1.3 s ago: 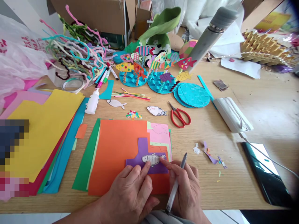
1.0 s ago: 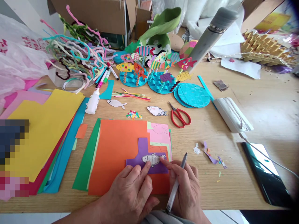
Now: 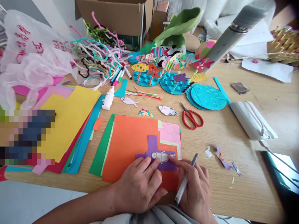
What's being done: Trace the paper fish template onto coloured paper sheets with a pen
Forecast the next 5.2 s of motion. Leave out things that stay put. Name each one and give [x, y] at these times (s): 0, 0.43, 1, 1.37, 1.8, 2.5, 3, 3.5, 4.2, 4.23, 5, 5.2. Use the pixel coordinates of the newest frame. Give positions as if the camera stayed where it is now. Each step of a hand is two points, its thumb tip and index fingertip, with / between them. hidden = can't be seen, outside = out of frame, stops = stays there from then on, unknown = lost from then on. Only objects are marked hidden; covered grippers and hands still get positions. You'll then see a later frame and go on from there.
grey pen: [186, 179] [185, 176] [184, 171] [191, 179] [222, 219] [179, 178] [179, 178] [183, 179] [180, 171] [180, 171] [185, 177] [185, 178]
left hand: [164, 190]/[158, 175] [164, 188]/[159, 174] [161, 158]/[164, 165] [159, 157]/[166, 164] [158, 156]/[165, 162] [158, 158]/[164, 163] [159, 158]/[163, 163] [159, 157]/[163, 163] [159, 158]/[163, 162] [159, 157]/[163, 162] [161, 162]/[163, 163] [160, 160]/[163, 163]
right hand: [179, 169]/[174, 160] [180, 169]/[174, 162] [183, 169]/[177, 167] [187, 175]/[181, 170] [194, 197]/[182, 188] [163, 168]/[163, 168] [163, 169]/[163, 169] [166, 170]/[167, 171] [167, 168]/[168, 170] [167, 168]/[167, 170] [168, 170]/[171, 173] [168, 170]/[171, 174]

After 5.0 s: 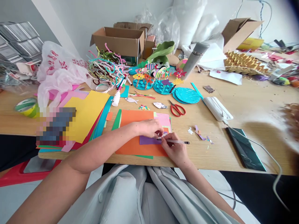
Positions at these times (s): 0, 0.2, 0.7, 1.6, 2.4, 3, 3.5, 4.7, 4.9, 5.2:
grey pen: [174, 141] [174, 142] [176, 142] [177, 140] [178, 140] [178, 139] [183, 140] [178, 141] stops
right hand: [163, 139]/[165, 142] [163, 139]/[165, 142] [164, 139]/[166, 142] [166, 138]/[168, 142] [166, 137]/[169, 142] [167, 136]/[170, 142] [170, 135]/[172, 141] [167, 137]/[169, 141] stops

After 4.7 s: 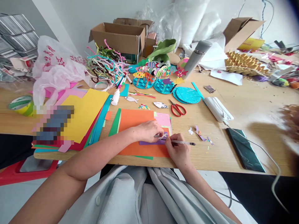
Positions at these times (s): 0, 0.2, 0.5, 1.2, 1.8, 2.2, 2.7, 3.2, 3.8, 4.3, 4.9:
grey pen: [179, 142] [178, 142] [178, 142] [180, 140] [180, 140] [180, 140] [185, 140] [183, 139] [184, 138] [185, 139] [181, 138]
right hand: [168, 138]/[170, 142] [166, 138]/[169, 142] [165, 138]/[168, 142] [167, 137]/[170, 142] [167, 137]/[170, 142] [167, 137]/[171, 142] [172, 136]/[174, 141] [171, 135]/[173, 140] [173, 134]/[174, 140] [174, 134]/[176, 140] [176, 134]/[178, 140]

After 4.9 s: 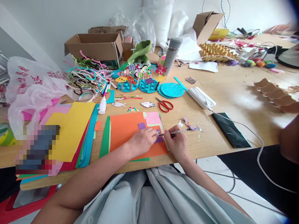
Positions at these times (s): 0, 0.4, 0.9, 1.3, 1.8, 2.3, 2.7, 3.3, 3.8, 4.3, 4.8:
white paper fish template: [157, 133] [158, 132] [157, 132] [157, 133] [157, 133] [158, 132] [158, 132] [158, 132] [154, 134] [150, 136] [150, 135]
left hand: [154, 138]/[157, 137] [154, 138]/[157, 137] [154, 138]/[157, 137] [154, 138]/[157, 137] [155, 138]/[157, 137] [155, 139]/[157, 137] [155, 139]/[157, 137] [155, 139]/[157, 137] [155, 138]/[157, 137] [158, 156]/[157, 148] [158, 153]/[155, 145]
right hand: [166, 130]/[169, 136] [167, 130]/[169, 135] [167, 130]/[170, 135] [168, 129]/[170, 134] [167, 129]/[170, 134] [167, 128]/[169, 133] [165, 128]/[168, 133] [166, 127]/[169, 132] [165, 132]/[162, 132] [165, 134]/[162, 134] [163, 133]/[162, 135]

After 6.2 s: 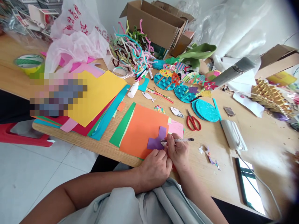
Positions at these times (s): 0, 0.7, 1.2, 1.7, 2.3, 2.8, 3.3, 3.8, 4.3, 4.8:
grey pen: [178, 140] [177, 140] [180, 142] [195, 159] [189, 159] [186, 156] [188, 161] [202, 142] [193, 118] [193, 158]
white paper fish template: [164, 143] [164, 144] [164, 143] [168, 144] [170, 147] [169, 145] [174, 142] [184, 127] [176, 111] [176, 111]
left hand: [169, 165]/[166, 163] [168, 164]/[166, 164] [168, 164]/[166, 162] [171, 167]/[167, 159] [170, 167]/[169, 164] [159, 160]/[159, 158] [161, 161]/[160, 159] [160, 162]/[161, 159] [160, 163]/[162, 158] [160, 165]/[161, 162]
right hand: [168, 135]/[167, 144] [168, 135]/[166, 143] [172, 136]/[168, 143] [188, 152]/[182, 144] [186, 156]/[180, 148] [185, 154]/[177, 150] [184, 155]/[180, 150] [192, 140]/[190, 137] [185, 115]/[186, 111] [182, 155]/[182, 145]

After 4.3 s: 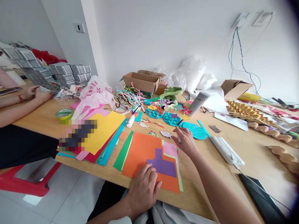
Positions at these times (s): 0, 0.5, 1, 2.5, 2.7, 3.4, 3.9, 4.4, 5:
grey pen: [179, 138] [183, 170] hidden [123, 115] [123, 113] [152, 108] [205, 143] [225, 168] [191, 188]
yellow paper sheet: [102, 131] [102, 131] [102, 131] [103, 128] [103, 127] [118, 115] [149, 138] [153, 148] [147, 155]
left hand: [158, 182]/[159, 177] [156, 181]/[157, 177] [103, 139]/[102, 133] [75, 148]/[53, 137] [74, 147]/[52, 137] [77, 145]/[58, 135] [119, 142]/[110, 132] [115, 127]/[109, 122] [124, 133]/[122, 122]
right hand: [173, 136]/[173, 133] [175, 170]/[172, 160] unknown

